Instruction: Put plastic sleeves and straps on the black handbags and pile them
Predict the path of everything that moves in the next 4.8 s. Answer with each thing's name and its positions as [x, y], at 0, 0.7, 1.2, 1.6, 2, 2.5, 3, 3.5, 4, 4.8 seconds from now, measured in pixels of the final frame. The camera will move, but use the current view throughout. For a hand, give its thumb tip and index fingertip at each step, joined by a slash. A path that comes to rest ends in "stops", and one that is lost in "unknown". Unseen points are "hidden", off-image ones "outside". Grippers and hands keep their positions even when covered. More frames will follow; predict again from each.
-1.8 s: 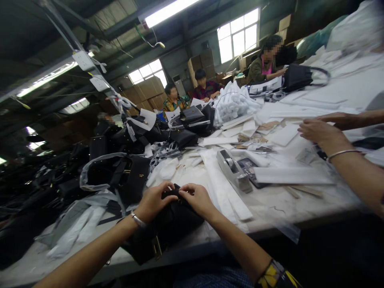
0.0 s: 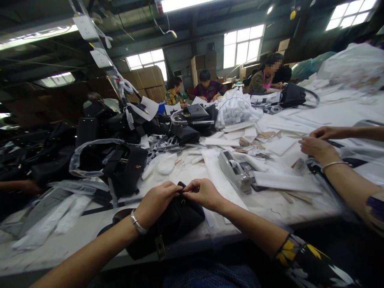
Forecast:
black strap in plastic sleeve: [181, 190] [181, 192] [181, 193] [184, 197] [187, 197] [183, 193] [183, 189] stops
left hand: [177, 194]/[183, 190] [183, 202]/[182, 196] [181, 202]/[179, 194] [179, 201]/[178, 194] [180, 201]/[178, 193] [179, 197]/[179, 190] [186, 193]/[177, 198] [184, 197]/[175, 198] [184, 199]/[180, 199] [173, 180]/[172, 180]
right hand: [184, 195]/[183, 193] [187, 197]/[185, 198] [185, 198]/[186, 195] [195, 196]/[196, 198] [206, 196]/[206, 196] [189, 196]/[187, 191] [185, 196]/[184, 193] [185, 199]/[185, 196] [184, 200]/[185, 198] [188, 194]/[187, 189]

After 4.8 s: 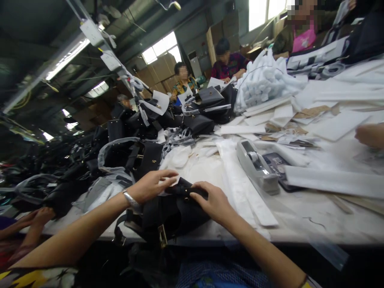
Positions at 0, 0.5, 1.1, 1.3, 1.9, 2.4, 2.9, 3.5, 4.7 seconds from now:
black handbag with gold clasp: [173, 216] [168, 220] [168, 220] [168, 220] [168, 220] [168, 220] [168, 220] [168, 220] [155, 235]
black strap in plastic sleeve: [185, 189] [150, 198] [142, 180] [127, 174] [108, 184] outside [54, 227] [98, 226] [76, 240]
left hand: [174, 180]/[176, 178] [138, 195]/[144, 203] [126, 195]/[136, 188] [104, 185]/[116, 181] [52, 213]/[95, 198] outside [110, 248]/[117, 229] [59, 236]/[74, 217] [86, 215]/[105, 203]
right hand: [193, 193]/[192, 188] [150, 197]/[163, 194] [157, 170]/[167, 178] [138, 158]/[149, 156] [122, 163]/[153, 164] outside/[8, 204] unknown

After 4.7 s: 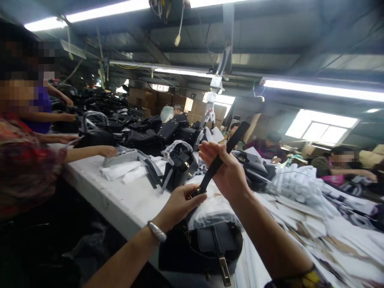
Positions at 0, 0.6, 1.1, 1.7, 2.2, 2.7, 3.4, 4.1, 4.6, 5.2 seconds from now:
left hand: [208, 196]/[207, 194] [211, 206]/[211, 200] [208, 210]/[206, 209] [205, 200]/[203, 199] [207, 203]/[205, 209] [207, 203]/[202, 209] [207, 204]/[202, 209] [206, 204]/[202, 210] [206, 205]/[201, 211] [202, 204]/[198, 210]
right hand: [224, 144]/[212, 146] [215, 190]/[209, 193] [236, 187]/[231, 189] [224, 196]/[217, 194] [216, 196]/[210, 195] [213, 196]/[205, 196] [207, 200]/[201, 196] [241, 182]/[233, 185] [219, 194]/[212, 194] [227, 190]/[219, 192]

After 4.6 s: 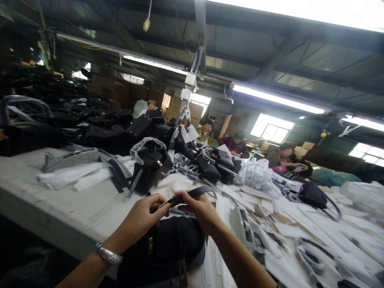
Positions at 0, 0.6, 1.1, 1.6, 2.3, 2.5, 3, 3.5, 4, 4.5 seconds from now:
black handbag with gold clasp: [170, 248] [171, 247] [169, 246] [168, 247] [167, 249] [167, 249] [168, 251] [161, 253] [160, 247] [140, 249]
black strap in plastic sleeve: [182, 206] [183, 209] [179, 209] [183, 207] [176, 213] [175, 215] [168, 220] [176, 219] [176, 213] [158, 217]
left hand: [172, 205]/[168, 211] [168, 204]/[165, 211] [170, 204]/[166, 212] [170, 210]/[168, 199] [156, 208]/[158, 196] [156, 209]/[158, 197] [157, 209]/[160, 196] [101, 236]/[108, 225] [67, 229]/[74, 230] [89, 174]/[98, 171]
right hand: [186, 191]/[180, 192] [193, 186]/[187, 189] [183, 191]/[179, 193] [188, 177]/[184, 176] [184, 183]/[191, 196] [181, 183]/[191, 196] [154, 215]/[155, 200] [165, 210]/[164, 204] [165, 202]/[164, 200] [141, 184]/[139, 183]

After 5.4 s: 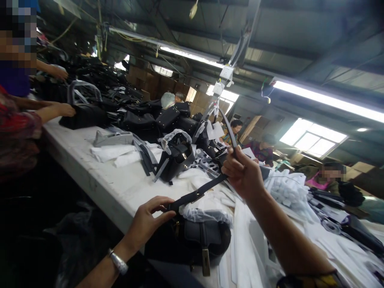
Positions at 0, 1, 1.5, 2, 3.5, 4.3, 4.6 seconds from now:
black handbag with gold clasp: [192, 240] [191, 241] [187, 243] [187, 241] [198, 236] stops
black strap in plastic sleeve: [204, 213] [198, 219] [201, 223] [187, 212] [221, 210] stops
left hand: [175, 210]/[175, 202] [179, 216]/[177, 206] [179, 220]/[178, 210] [175, 215]/[175, 204] [172, 214]/[174, 208] [186, 212]/[187, 207] [186, 211]/[188, 206]
right hand: [237, 145]/[231, 152] [180, 204]/[183, 205] [172, 212]/[167, 196] [172, 218]/[171, 199] [175, 224]/[180, 214] [188, 219]/[187, 212] [188, 217]/[186, 212]

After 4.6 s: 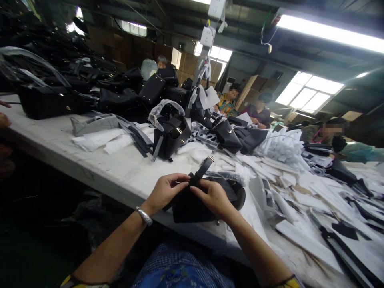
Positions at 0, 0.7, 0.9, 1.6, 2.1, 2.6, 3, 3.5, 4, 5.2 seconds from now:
black handbag with gold clasp: [205, 202] [203, 204] [203, 204] [206, 207] [210, 204] [225, 209] [224, 218] [221, 224] [216, 224] [230, 212]
black strap in plastic sleeve: [224, 175] [224, 175] [224, 175] [224, 175] [224, 175] [236, 173] [232, 161] [235, 160] [237, 164] [221, 156]
left hand: [189, 184]/[190, 179] [188, 186]/[188, 183] [190, 189]/[188, 184] [190, 194]/[188, 190] [193, 194]/[191, 190] [219, 172]/[219, 176] [215, 180]/[213, 181] [223, 185]/[217, 186] [228, 191]/[220, 188] [202, 165]/[197, 172]
right hand: [192, 188]/[190, 184] [193, 188]/[190, 185] [194, 189]/[189, 184] [196, 197]/[192, 193] [197, 201]/[193, 195] [213, 190]/[201, 187] [237, 163]/[228, 157] [233, 166]/[224, 167] unknown

